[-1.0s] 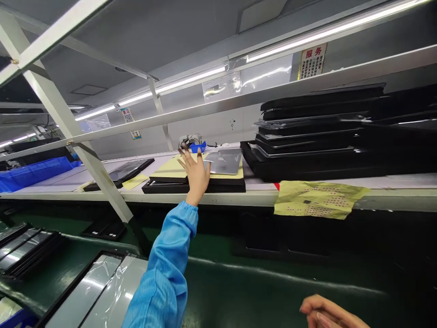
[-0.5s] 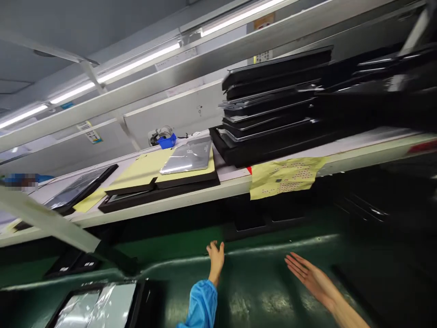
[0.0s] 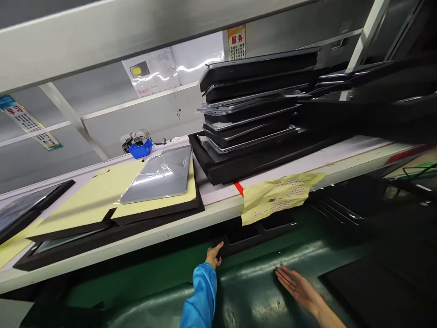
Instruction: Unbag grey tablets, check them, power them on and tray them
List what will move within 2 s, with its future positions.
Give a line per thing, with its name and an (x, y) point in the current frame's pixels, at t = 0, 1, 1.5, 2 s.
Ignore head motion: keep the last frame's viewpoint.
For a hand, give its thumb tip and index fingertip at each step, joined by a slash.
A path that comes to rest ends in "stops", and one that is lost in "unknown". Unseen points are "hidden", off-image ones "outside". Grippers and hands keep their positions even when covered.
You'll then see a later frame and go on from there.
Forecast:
flat black foam tray: (250, 264) (244, 297) (241, 294) outside
grey tablet with screen film: hidden (220, 296) (219, 297) outside
grey tablet with screen film: hidden (261, 267) (258, 267) outside
right hand: (285, 267)/(282, 266) outside/(279, 303) (283, 262)/(287, 263) outside

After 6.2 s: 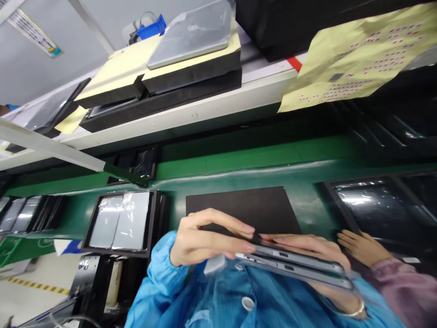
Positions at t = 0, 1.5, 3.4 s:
grey tablet with screen film: (294, 259) (294, 266) (312, 276)
grey tablet with screen film: (295, 272) (301, 282) (313, 293)
left hand: (226, 256)/(250, 253) (245, 313)/(256, 270) (277, 303)/(261, 284)
right hand: (286, 262)/(276, 243) (302, 270)/(284, 250) (307, 277)/(288, 261)

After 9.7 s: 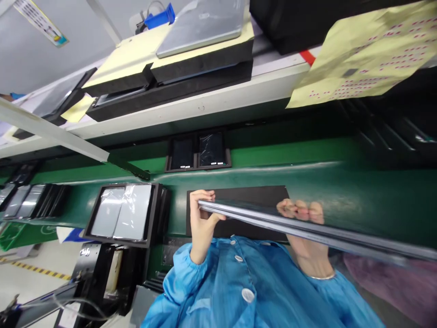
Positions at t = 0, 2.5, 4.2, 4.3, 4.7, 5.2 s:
flat black foam tray: (239, 208) hidden (269, 207) (279, 205) (309, 199) (309, 199)
grey tablet with screen film: (307, 228) (257, 228) (250, 206) (262, 204) (296, 197) (296, 197)
grey tablet with screen film: (307, 238) (325, 242) (305, 197) (319, 196) (360, 191) (360, 191)
black tray holding two dark tablets: (198, 152) (198, 152) (198, 152) (198, 152) (198, 152) (240, 116)
left hand: (223, 211)/(211, 199) (205, 191)/(204, 179) (219, 201)/(217, 200) (227, 201)/(227, 200) (228, 172)/(227, 164) (228, 165)/(226, 163)

